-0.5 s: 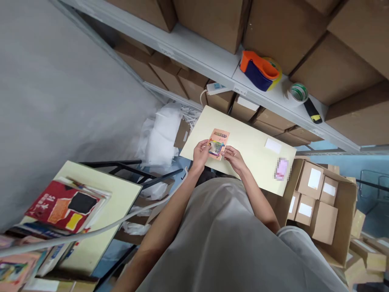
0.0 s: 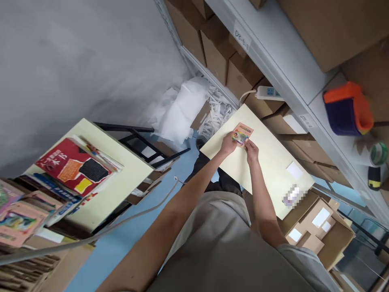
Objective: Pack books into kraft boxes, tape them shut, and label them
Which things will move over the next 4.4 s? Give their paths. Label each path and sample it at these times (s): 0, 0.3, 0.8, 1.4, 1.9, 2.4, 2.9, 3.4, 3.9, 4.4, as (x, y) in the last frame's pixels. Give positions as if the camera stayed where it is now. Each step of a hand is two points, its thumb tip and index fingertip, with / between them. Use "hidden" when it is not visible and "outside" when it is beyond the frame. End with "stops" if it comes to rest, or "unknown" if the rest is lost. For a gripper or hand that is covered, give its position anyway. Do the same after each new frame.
white foam wrapping sheet: hidden hidden hidden (168, 124) (165, 114) (221, 141) (244, 156) (258, 168) (265, 179) (263, 173)
left hand: (234, 142)/(238, 133) (228, 132)/(231, 125) (170, 125)/(169, 123) (176, 134)/(176, 134) (159, 115)/(164, 117) (211, 136)/(206, 128) (230, 154)/(226, 152) (248, 182)/(254, 181) (241, 159)/(240, 156) (236, 149)/(235, 150)
right hand: (244, 141)/(245, 139) (244, 135)/(246, 137) (174, 114)/(175, 114) (174, 119)/(175, 120) (173, 117)/(172, 113) (239, 154)/(245, 146) (244, 170)/(245, 162) (258, 174)/(253, 170) (280, 189)/(276, 189) (286, 190)/(282, 193)

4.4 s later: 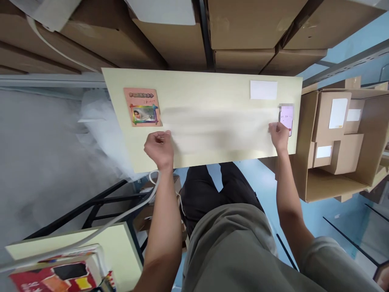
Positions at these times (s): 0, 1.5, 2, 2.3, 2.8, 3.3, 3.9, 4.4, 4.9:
small salmon-pink book: (143, 107) hidden (160, 124) (191, 130) (194, 133) (189, 132) stops
white foam wrapping sheet: (222, 130) (209, 127) (209, 129) (209, 129) (214, 130) (205, 125) (206, 124) (217, 122) (221, 123)
right hand: (270, 122)/(270, 129) (178, 134)/(185, 117) (191, 128)/(189, 125) (201, 131)/(204, 135) (207, 136)/(207, 139) (201, 132)/(202, 136) (203, 129)/(203, 133) (202, 130)/(203, 137) (198, 143)/(196, 133)

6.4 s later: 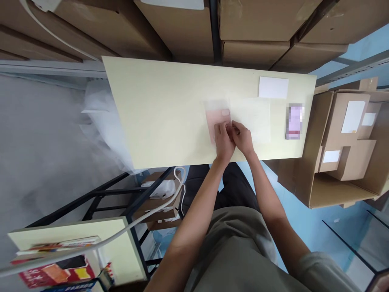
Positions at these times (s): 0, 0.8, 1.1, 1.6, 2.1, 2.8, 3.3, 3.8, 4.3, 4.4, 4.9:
small salmon-pink book: (219, 124) (227, 122) (241, 118) (219, 124) (205, 121) (200, 125) (130, 89) (130, 85) (136, 84) (135, 86) (134, 93)
white foam wrapping sheet: (237, 118) (242, 117) (246, 115) (221, 123) (205, 118) (200, 124) (129, 86) (130, 84) (135, 83) (134, 85) (134, 93)
left hand: (233, 130)/(230, 123) (231, 127)/(227, 124) (247, 120)/(242, 117) (210, 127)/(206, 124) (215, 130)/(213, 124) (196, 129)/(197, 131) (134, 103)/(131, 98) (128, 102)/(133, 97) (136, 102)/(134, 92) (137, 101)/(131, 89) (87, 235)/(89, 228)
right hand: (229, 126)/(226, 123) (232, 129)/(228, 125) (250, 129)/(247, 124) (231, 137)/(226, 127) (214, 138)/(209, 138) (212, 130)/(212, 129) (152, 108)/(159, 106) (152, 108)/(162, 103) (158, 107)/(164, 101) (156, 104)/(162, 99) (143, 174)/(149, 165)

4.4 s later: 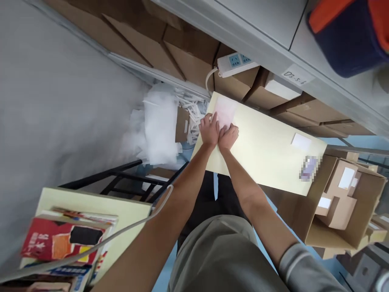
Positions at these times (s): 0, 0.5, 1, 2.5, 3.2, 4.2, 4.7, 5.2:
small kraft cardboard box: hidden hidden hidden hidden (248, 219) (284, 174) (285, 170) (288, 175)
left hand: (218, 122)/(216, 113) (155, 208)/(156, 202) outside unknown
right hand: (226, 126)/(229, 124) (220, 173)/(220, 168) outside outside (290, 221)/(279, 215) (308, 181)/(301, 170) (298, 170)/(309, 155) (325, 179)/(311, 169)

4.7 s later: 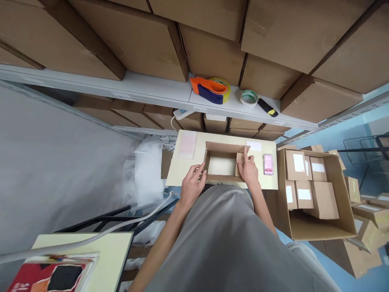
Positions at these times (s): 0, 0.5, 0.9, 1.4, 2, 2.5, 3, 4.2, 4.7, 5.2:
left hand: (206, 172)/(207, 163) (216, 164)/(205, 152) (216, 159)/(210, 159) (216, 161)/(207, 149) (204, 155)/(211, 159) (199, 154)/(209, 157) (211, 152)/(213, 152) (215, 152)/(218, 151) (214, 157)/(219, 156) (213, 162)/(214, 162)
right hand: (238, 160)/(244, 149) (248, 157)/(246, 157) (241, 166)/(243, 165) (240, 166)/(241, 159) (241, 163)/(235, 159) (240, 160)/(233, 159) (249, 158)/(243, 155) (249, 156)/(242, 155) (248, 157)/(240, 159) (245, 161)/(240, 162)

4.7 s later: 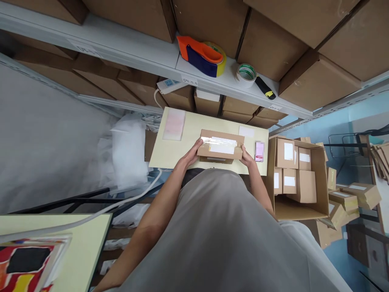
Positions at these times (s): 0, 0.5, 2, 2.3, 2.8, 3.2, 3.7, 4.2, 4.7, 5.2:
small kraft cardboard box: (221, 146) (217, 151) (212, 151) (212, 151) (211, 151) (210, 152) (209, 149) (209, 149) (209, 149) (216, 143)
orange and blue tape dispenser: (202, 56) (202, 56) (202, 56) (197, 51) (210, 97) (219, 128) (216, 138) (215, 143) (216, 147) (218, 152)
left hand: (203, 139)/(208, 139) (202, 145)/(203, 145) (199, 82)/(194, 66) (190, 76)/(192, 74) (193, 130)/(197, 130) (211, 142)/(211, 138) (203, 133)/(204, 125) (206, 140)/(209, 133) (207, 139)/(209, 138) (211, 144)/(209, 145)
right hand: (240, 142)/(231, 145) (236, 147)/(231, 148) (210, 91)/(209, 65) (202, 63)/(208, 55) (205, 106)/(209, 102) (213, 139)/(213, 132) (210, 148)/(212, 139) (213, 156)/(217, 147) (216, 161)/(220, 152) (215, 159)/(220, 156)

